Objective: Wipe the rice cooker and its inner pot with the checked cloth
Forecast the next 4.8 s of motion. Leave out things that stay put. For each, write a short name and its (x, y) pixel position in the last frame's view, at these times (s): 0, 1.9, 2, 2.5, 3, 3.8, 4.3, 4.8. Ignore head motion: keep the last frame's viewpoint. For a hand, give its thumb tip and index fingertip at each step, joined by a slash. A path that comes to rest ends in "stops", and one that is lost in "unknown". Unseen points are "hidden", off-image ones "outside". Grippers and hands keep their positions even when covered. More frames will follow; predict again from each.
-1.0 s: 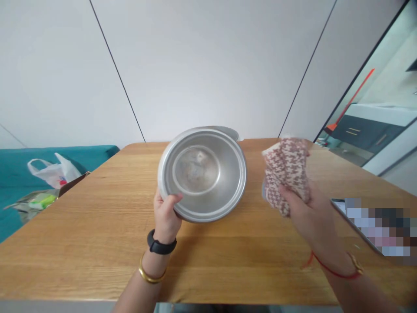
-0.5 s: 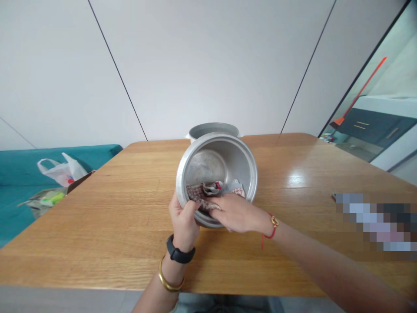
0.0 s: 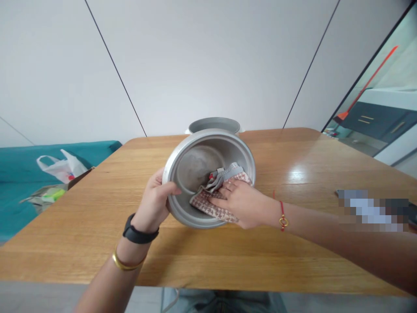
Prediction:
silver metal inner pot: (209, 177) (212, 183) (208, 181) (218, 182) (214, 189) (220, 180) (210, 168) (215, 181)
checked cloth: (219, 191) (213, 195) (211, 197) (213, 167) (229, 178) (212, 199) (190, 190) (216, 173)
left hand: (183, 189)/(184, 175) (187, 188)/(180, 190) (183, 186)/(177, 181) (198, 185)/(193, 178) (186, 177)/(171, 160) (195, 175)/(178, 159) (178, 177)/(160, 164) (193, 188)/(177, 159)
right hand: (228, 223)/(207, 200) (206, 229)/(201, 201) (204, 225)/(202, 201) (198, 179)/(198, 163) (222, 202)/(219, 192) (205, 219)/(200, 216) (182, 196)/(177, 194) (216, 187)/(214, 171)

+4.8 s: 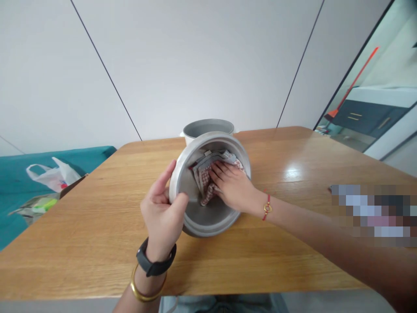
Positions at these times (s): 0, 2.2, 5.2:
silver metal inner pot: (210, 183) (206, 179) (194, 181)
checked cloth: (212, 175) (262, 145) (175, 175)
left hand: (188, 191)/(171, 162) (200, 217)/(209, 216) (146, 172)/(157, 160)
right hand: (213, 190)/(210, 173) (248, 153)/(253, 152) (175, 214)/(153, 187)

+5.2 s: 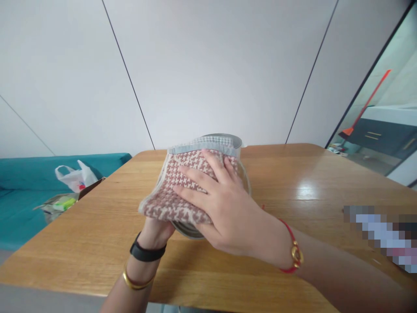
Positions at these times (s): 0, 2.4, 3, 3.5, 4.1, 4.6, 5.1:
silver metal inner pot: (205, 190) (218, 211) (267, 178) (288, 164) stops
checked cloth: (189, 183) (254, 264) (243, 242) (243, 242) (239, 234) (224, 170) (202, 201)
white rice cooker: (225, 138) (225, 138) (225, 138) (219, 149) (216, 155) (203, 166) (212, 174)
left hand: (166, 178)/(174, 168) (210, 241)/(203, 252) (220, 216)/(211, 177) unknown
right hand: (189, 215)/(173, 190) (245, 209)/(238, 222) unknown

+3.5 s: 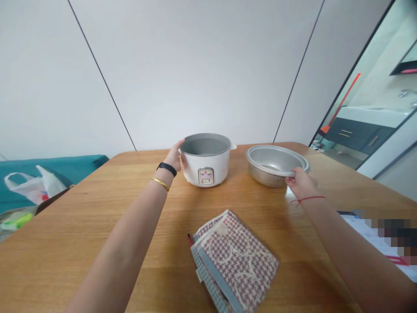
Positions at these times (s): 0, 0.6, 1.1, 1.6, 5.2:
checked cloth: (233, 260) (229, 254) (210, 180) (185, 219) hidden
white rice cooker: (203, 157) (202, 160) (183, 180) (193, 192) (200, 198)
right hand: (290, 172)/(298, 171) (221, 299)/(212, 246) (226, 191)/(217, 175) (174, 208)/(167, 205) unknown

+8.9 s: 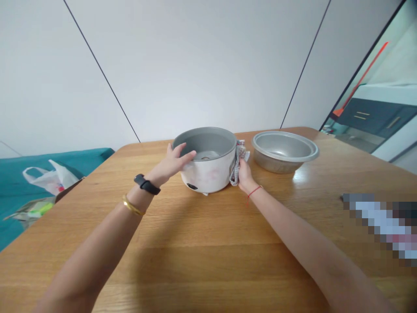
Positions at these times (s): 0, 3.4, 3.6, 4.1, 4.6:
checked cloth: (240, 162) (200, 106) (220, 113) (252, 123) (267, 128)
white rice cooker: (206, 160) (177, 162) (168, 159) (238, 233) (218, 157)
left hand: (193, 156)/(188, 145) (171, 180)/(159, 183) (188, 195)/(182, 189) (211, 280)/(216, 266) (177, 149)/(173, 136)
right hand: (238, 155)/(229, 157) (188, 142)/(176, 112) unknown

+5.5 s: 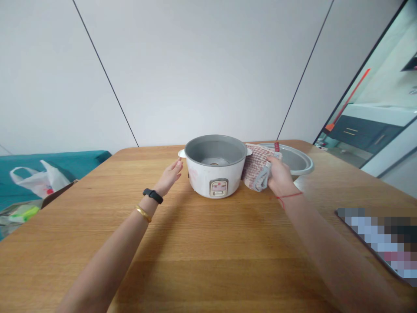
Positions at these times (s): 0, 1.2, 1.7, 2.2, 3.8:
silver metal inner pot: (291, 161) (303, 139) (219, 140) (216, 152) (284, 133)
checked cloth: (259, 167) (272, 230) (272, 230) (272, 230) (269, 227)
left hand: (184, 160)/(185, 159) (182, 220)/(187, 214) (185, 122)/(191, 121) (187, 152)/(190, 153) (236, 175)/(234, 176)
right hand: (265, 155)/(266, 153) (334, 137)/(337, 134) (245, 131)/(249, 130) (248, 145)/(248, 153) (257, 211)/(258, 193)

